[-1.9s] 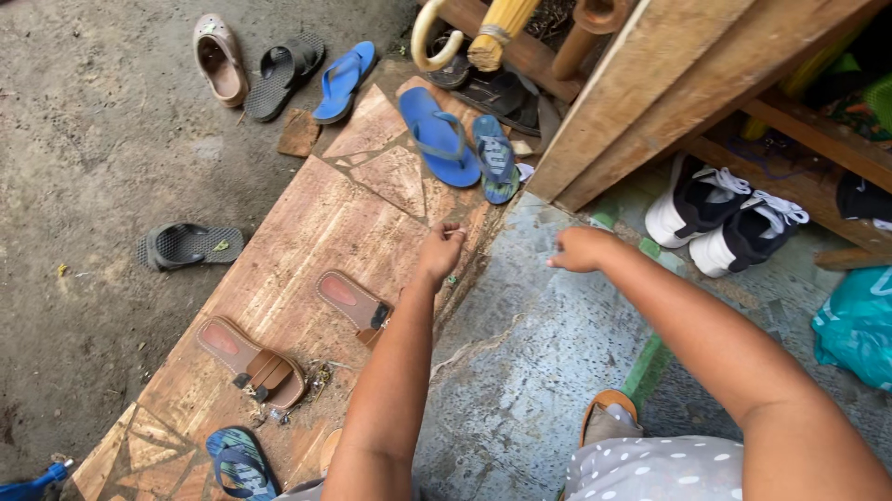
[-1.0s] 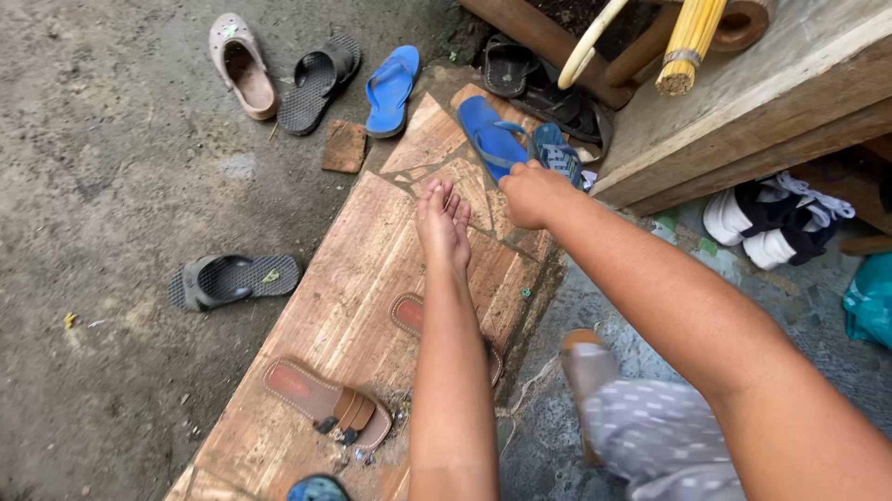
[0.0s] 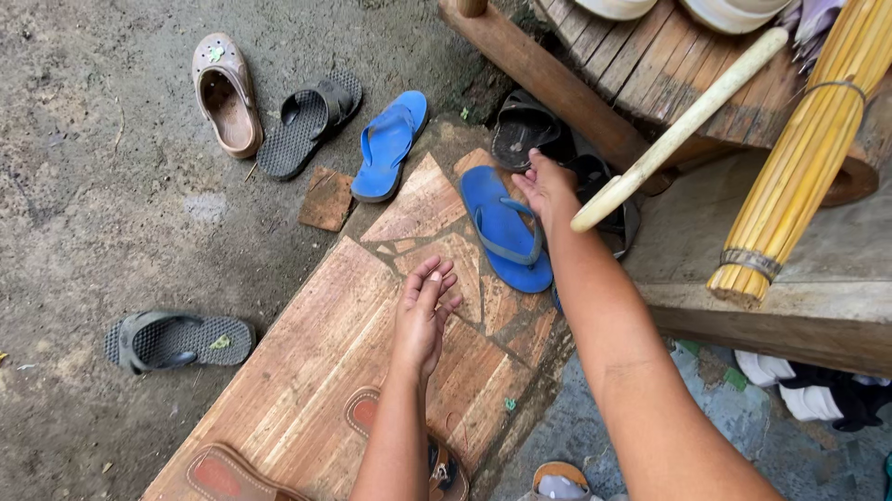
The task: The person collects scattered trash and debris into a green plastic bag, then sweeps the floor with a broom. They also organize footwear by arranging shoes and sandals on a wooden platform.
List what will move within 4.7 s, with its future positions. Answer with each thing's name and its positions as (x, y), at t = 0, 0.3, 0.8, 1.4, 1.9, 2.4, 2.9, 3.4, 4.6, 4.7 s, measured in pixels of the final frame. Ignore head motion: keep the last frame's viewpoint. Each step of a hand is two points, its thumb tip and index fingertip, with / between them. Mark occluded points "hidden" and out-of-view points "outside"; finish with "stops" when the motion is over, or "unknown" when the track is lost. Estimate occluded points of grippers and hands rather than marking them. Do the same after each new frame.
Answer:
black cross-strap sandal: (524, 131) (521, 132) (475, 98) (483, 93) stops
black cross-strap sandal: (592, 184) (592, 184) (592, 184) (577, 171) (537, 162) (539, 124) (537, 132) stops
blue flip-flop with gray strap: (505, 230) (505, 230) (505, 230) (505, 230) (505, 230) (505, 230) (505, 230) (449, 311) (391, 339) (405, 341)
plain blue flip-flop: (389, 146) (389, 146) (389, 146) (389, 146) (389, 146) (389, 146) (389, 146) (389, 146) (381, 270) (392, 272)
left hand: (436, 275)/(439, 259) (438, 249)/(433, 228) (424, 243)/(419, 223) (434, 253)/(427, 235) (451, 261)/(452, 246) (449, 273)/(451, 259) (513, 292)/(502, 254) (427, 332)/(421, 329) (423, 354)/(425, 342) (437, 354)/(436, 337)
right hand: (531, 149)/(531, 155) (518, 153)/(524, 155) (457, 173)/(457, 165) (546, 154)/(564, 145) (571, 158)/(579, 155) (542, 160)/(559, 123) (541, 232)/(546, 237) (425, 182)/(402, 155) (403, 300)/(405, 294) (412, 295)/(417, 289)

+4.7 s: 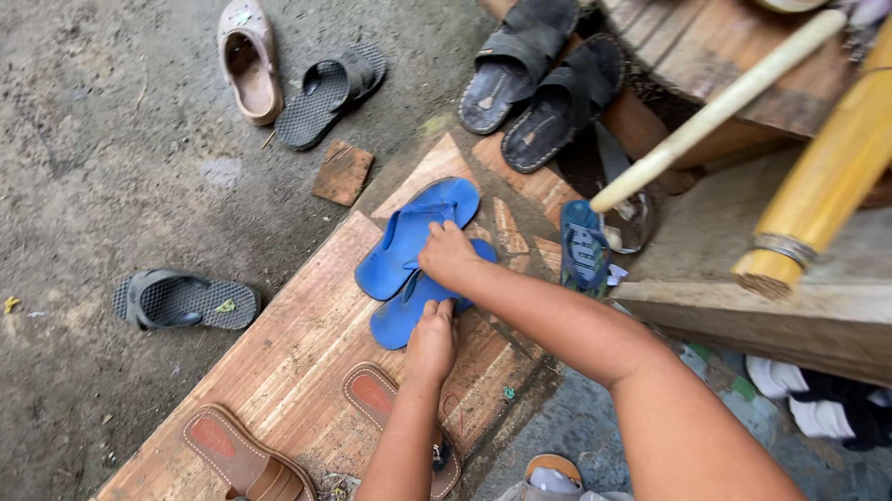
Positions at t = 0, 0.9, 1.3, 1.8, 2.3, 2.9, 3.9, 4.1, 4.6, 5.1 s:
blue flip-flop with gray strap: (422, 302) (464, 327) (450, 305) (551, 222) (657, 231) (639, 215) (580, 234) stops
plain blue flip-flop: (415, 237) (467, 227) (436, 234) (533, 146) (634, 171) (600, 161) (556, 168) stops
small patterned blue flip-flop: (584, 249) (382, 264) (358, 316) (358, 316) (358, 316) (358, 316) (338, 298) (339, 310) (294, 295) (294, 295)
brown buckle slide sandal: (248, 456) (248, 456) (248, 456) (248, 456) (248, 456) (248, 456) (248, 456) (248, 456) (253, 423) (307, 402)
brown buckle slide sandal: (397, 424) (397, 424) (397, 424) (397, 424) (397, 424) (397, 424) (397, 424) (397, 424) (383, 417) (457, 286)
left hand: (451, 321)/(451, 304) (479, 347)/(475, 339) (449, 336)/(448, 332) (473, 313)/(475, 303) (472, 321)/(475, 309) (463, 326)/(457, 306) (316, 391)/(304, 374) (303, 406)/(282, 389) (219, 415)/(225, 414) (283, 372)/(305, 361)
right hand: (432, 263)/(437, 258) (420, 277)/(419, 275) (458, 261)/(458, 249) (564, 185)/(563, 185) (649, 173)/(655, 156) (598, 178)/(591, 173) (367, 332)/(349, 327) (330, 368)/(324, 359) (388, 427)/(392, 422) (446, 253)/(437, 267)

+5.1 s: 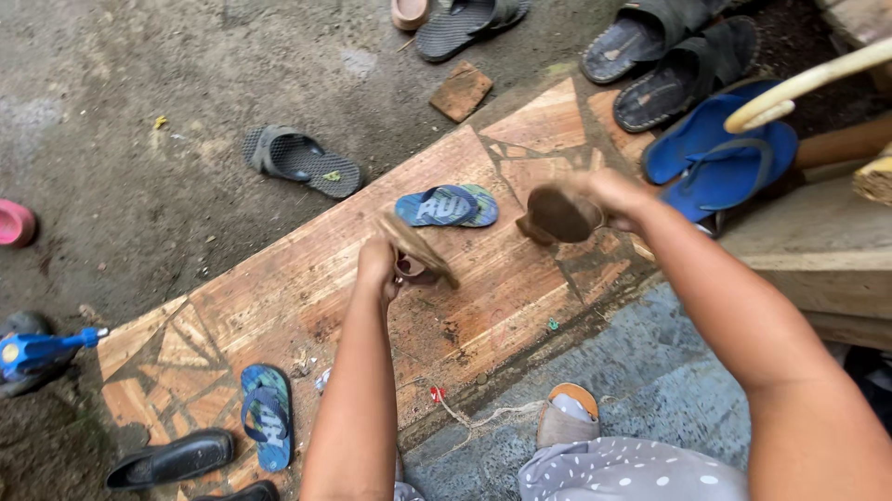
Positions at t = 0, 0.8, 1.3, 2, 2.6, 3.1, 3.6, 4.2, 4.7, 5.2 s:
small patterned blue flip-flop: (266, 416) (266, 416) (266, 416) (266, 416) (266, 416) (266, 416) (266, 416) (266, 416) (192, 323) (77, 341)
brown buckle slide sandal: (415, 249) (371, 260) (123, 272) (123, 272) (123, 272) (123, 272) (123, 272) (123, 272) (223, 237) (176, 231)
brown buckle slide sandal: (560, 213) (442, 191) (258, 221) (168, 268) (138, 276) (138, 276) (138, 276) (138, 276) (138, 276) (162, 279)
black loafer: (170, 459) (170, 459) (170, 459) (170, 459) (11, 383) outside (84, 382) stops
black loafer: (244, 493) (244, 493) (244, 493) (244, 493) (244, 493) (244, 493) (199, 386) (186, 392) (169, 405) (169, 405)
left hand: (387, 231)/(405, 231) (361, 265)/(361, 251) (272, 262)/(277, 264) (205, 339)/(198, 348) (233, 371)/(229, 381) (240, 378)/(251, 362) (234, 360)/(234, 375) (230, 348)/(222, 370) (292, 303)/(290, 300) (235, 316)/(223, 320)
right hand: (570, 175)/(554, 187) (473, 170)/(463, 177) (291, 208)/(290, 207) (211, 252)/(213, 251) (195, 332)/(172, 332) (170, 306)/(168, 297) (210, 347)/(209, 344) (279, 230)/(274, 216) (325, 208)/(333, 198) (272, 236)/(286, 216)

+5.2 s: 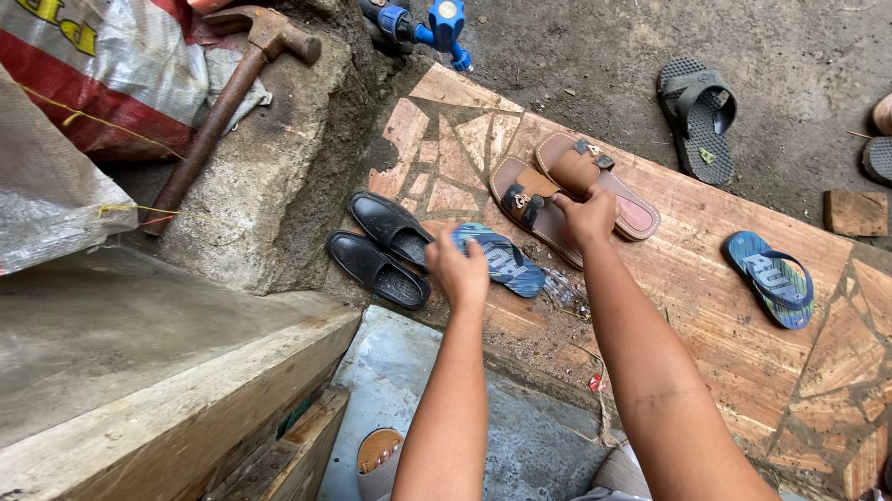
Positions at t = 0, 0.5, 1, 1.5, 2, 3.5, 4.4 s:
small patterned blue flip-flop: (499, 259) (468, 269) stops
brown buckle slide sandal: (596, 184) (587, 189) (567, 167) (453, 87) (316, 172) (333, 209) (333, 209)
brown buckle slide sandal: (534, 209) (532, 207) (522, 205) (421, 161) (305, 241) (313, 270) (313, 270)
black loafer: (392, 228) (395, 229) (394, 230) (484, 248) (467, 234) (434, 213) (422, 118)
black loafer: (378, 270) (369, 262) (370, 263) (448, 254) (442, 236) (436, 252) (423, 174)
left hand: (473, 242)/(456, 229) (431, 257)/(402, 253) (420, 255)/(406, 271) (495, 270)/(487, 278) (478, 272)/(475, 264) (448, 263)/(445, 269) (425, 247)/(440, 239)
right hand: (554, 200)/(582, 196) (572, 185)/(582, 185) (556, 182)/(563, 171) (483, 139)/(487, 123) (350, 215)/(349, 198) (456, 244)/(465, 219) (469, 170)/(466, 160)

